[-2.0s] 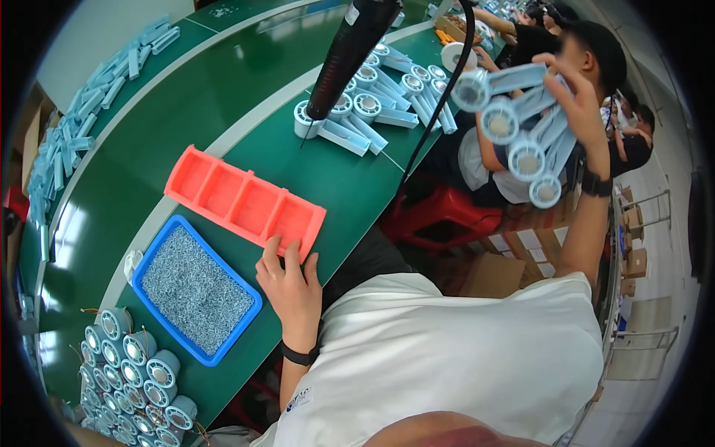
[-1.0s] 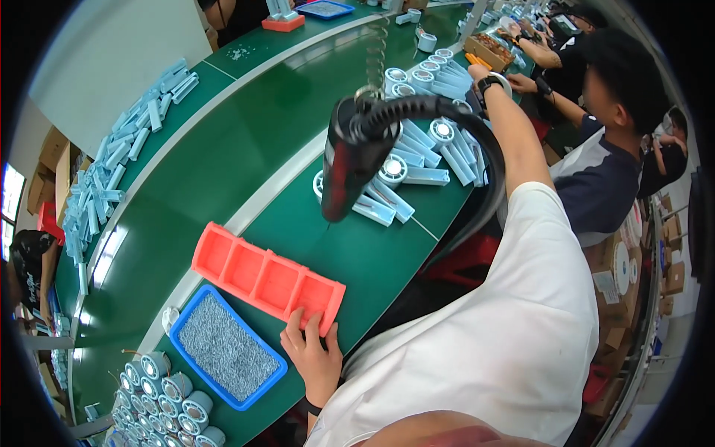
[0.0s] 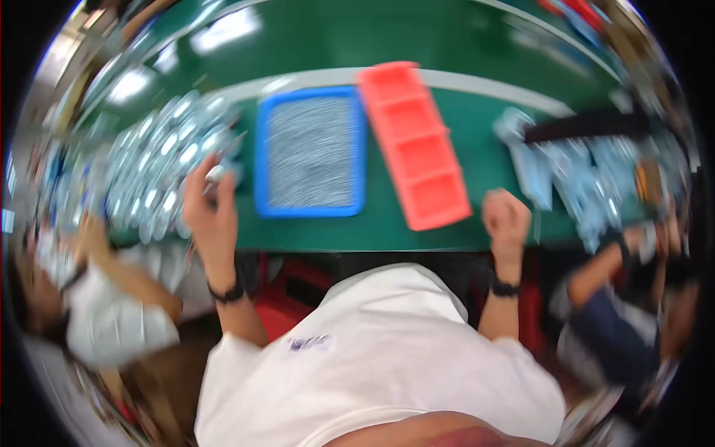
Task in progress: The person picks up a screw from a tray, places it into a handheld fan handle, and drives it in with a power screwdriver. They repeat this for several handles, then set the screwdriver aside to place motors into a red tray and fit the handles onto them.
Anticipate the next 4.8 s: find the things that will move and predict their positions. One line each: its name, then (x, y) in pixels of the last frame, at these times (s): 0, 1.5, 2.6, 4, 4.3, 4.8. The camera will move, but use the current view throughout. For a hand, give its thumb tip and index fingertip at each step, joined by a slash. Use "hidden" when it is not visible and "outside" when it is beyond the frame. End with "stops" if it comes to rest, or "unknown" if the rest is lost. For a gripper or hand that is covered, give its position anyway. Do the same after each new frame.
light blue fan motor with wires: hidden (206, 144) (404, 82) (399, 92) stops
light blue fan motor with wires: hidden (212, 194) (407, 123) (405, 130) (403, 132) (395, 128)
light blue fan motor with wires: hidden hidden (226, 105) (226, 105) (222, 111) (272, 129)
light blue fan motor with wires: hidden hidden (220, 135) (220, 135) (220, 135) (275, 172)
left hand: (230, 177)/(217, 157) (199, 149)/(191, 133) (416, 145)/(409, 102) (376, 151)/(379, 100) (222, 114)/(211, 82) (229, 124)/(223, 98)
right hand: (498, 200)/(492, 215) (449, 189)/(450, 170) (411, 96)/(403, 65) (425, 147)/(422, 114) (421, 152)/(419, 112) (411, 152)/(417, 117)

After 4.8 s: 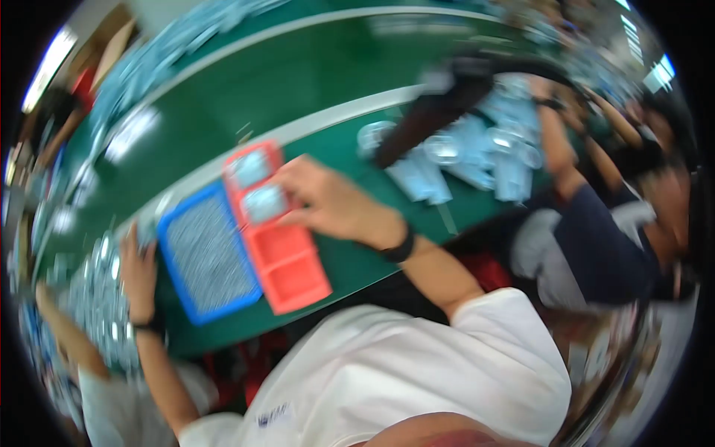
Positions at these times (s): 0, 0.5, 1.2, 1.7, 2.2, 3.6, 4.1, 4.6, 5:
light blue fan motor with wires: (170, 249) (245, 270) (301, 219) (279, 240) (288, 244) (287, 238) stops
light blue fan motor with wires: (183, 291) (250, 312) (273, 287) (297, 282) (312, 279) (312, 271) stops
left hand: (149, 245)/(134, 223) (240, 283)/(220, 237) (275, 295)/(272, 264) (307, 302)/(296, 266) (315, 297)/(304, 273) (317, 316)/(321, 284) unknown
right hand: (283, 222)/(275, 187) (265, 290)/(254, 232) (317, 246)/(303, 191) (309, 256)/(283, 220) (310, 254)/(292, 228) (143, 87)/(164, 51) (161, 71)/(173, 46) (180, 66)/(175, 49) (175, 74)/(170, 57)

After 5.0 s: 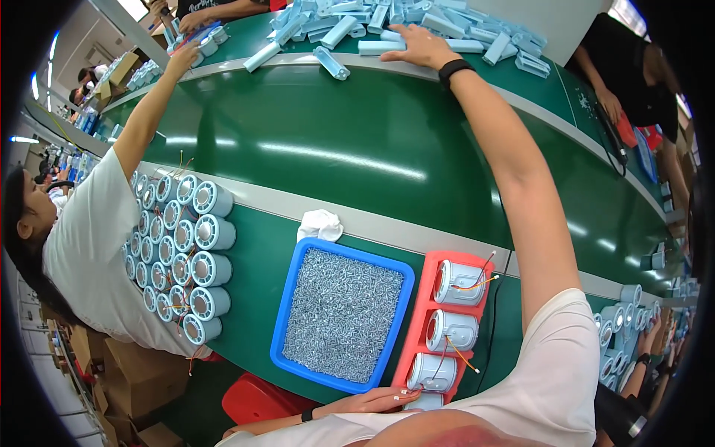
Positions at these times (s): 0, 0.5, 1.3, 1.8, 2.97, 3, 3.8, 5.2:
light blue fan motor with wires: (459, 283) (459, 283) (459, 283) (459, 283) (459, 283) (459, 283) (459, 283) (448, 318)
light blue fan handle: hidden (352, 40) (444, 104) (542, 293) (470, 426) (472, 410) (522, 317) (473, 337)
light blue fan handle: hidden hidden hidden hidden (513, 426) (514, 431) (498, 359) (484, 370)
light blue fan handle: hidden hidden (426, 105) (525, 280) (500, 313) stops
left hand: (392, 418)/(417, 397) (393, 412)/(417, 395) (399, 410)/(412, 395) (406, 412)/(411, 405) (437, 406)/(466, 390) (440, 407)/(467, 390) (465, 319)/(472, 306) (442, 329)/(456, 301)
right hand: (388, 55)/(391, 31) (360, 59)/(367, 45) (442, 127)/(470, 108) (526, 308)/(533, 306) (526, 408)/(538, 373) (513, 411)/(523, 377) (523, 310)/(513, 289) (467, 332)/(473, 314)

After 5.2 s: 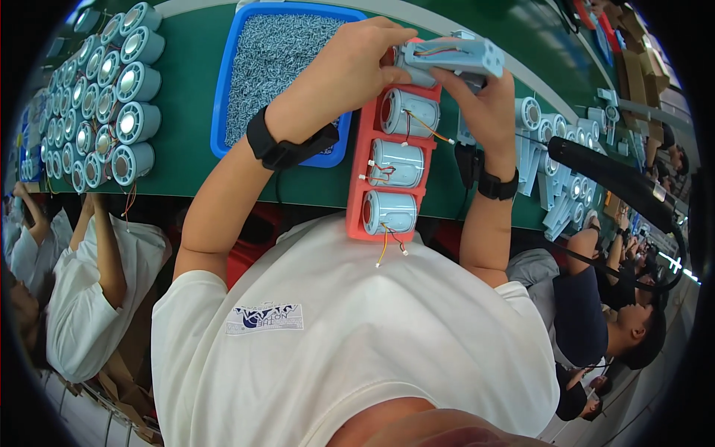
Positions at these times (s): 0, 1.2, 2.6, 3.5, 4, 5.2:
light blue fan motor with wires: (410, 114) (410, 114) (410, 114) (410, 114) (413, 114) (423, 105)
light blue fan handle: (452, 56) (435, 39) (456, 46) stops
light blue fan handle: (467, 117) (452, 100) (543, 105) (496, 104) (449, 126) (467, 105)
left hand: (410, 73)/(421, 41) (404, 73)/(409, 37) (423, 109)/(433, 102) (414, 122)/(429, 108) (398, 130)/(408, 88) (379, 158)/(389, 103)
right hand: (439, 71)/(443, 52) (436, 58)/(440, 36) (553, 115)/(537, 71) (495, 118)/(487, 79) (436, 127)/(442, 108) (466, 121)/(474, 99)

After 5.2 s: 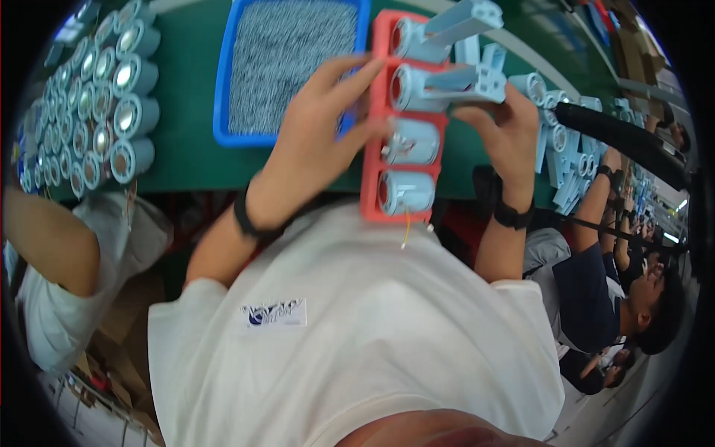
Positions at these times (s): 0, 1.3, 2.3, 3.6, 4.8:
light blue fan motor with wires: (411, 142) (411, 142) (411, 142) (428, 124) (424, 130)
light blue fan handle: (492, 61) (518, 123) (523, 155) (460, 154) (452, 165)
left hand: (389, 137)/(396, 81) (440, 133)/(448, 127) (436, 134)/(441, 130) (415, 144)/(424, 106) (416, 146)/(424, 108)
right hand: (474, 97)/(481, 75) (502, 140)/(494, 104) (530, 164)/(523, 129) (458, 148)/(457, 125) (458, 152)/(450, 131)

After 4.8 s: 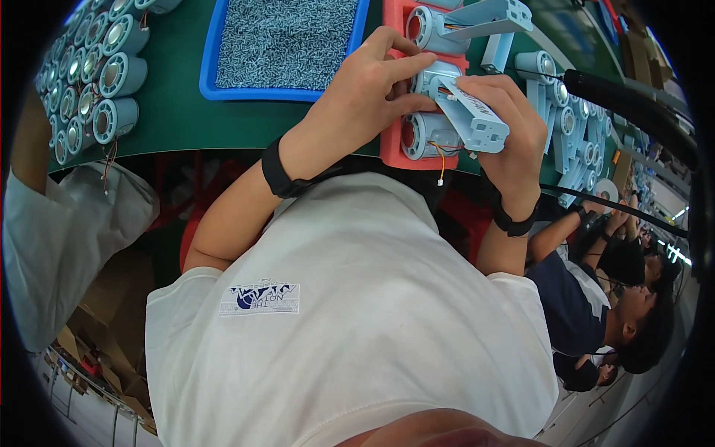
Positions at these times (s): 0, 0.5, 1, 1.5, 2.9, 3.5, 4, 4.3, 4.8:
light blue fan handle: (469, 114) (438, 83) (481, 109) stops
light blue fan handle: (497, 51) (497, 51) (497, 51) (497, 51) (508, 100) (493, 135) (478, 117) (475, 133) (492, 135)
left hand: (425, 102)/(436, 61) (395, 81)/(423, 45) (61, 308)/outside (65, 61)/(73, 47) (393, 155)/(401, 109) (424, 126)/(440, 103) (410, 140)/(417, 117) (391, 139)/(396, 123) (415, 145)/(421, 144)
right hand: (471, 110)/(466, 82) (446, 94)/(446, 73) (517, 120)/(522, 106) (571, 156)/(566, 137) (503, 126)/(516, 115) (492, 151)/(515, 137) (474, 140)/(485, 124) (469, 140)/(482, 129) (482, 137)/(495, 132)

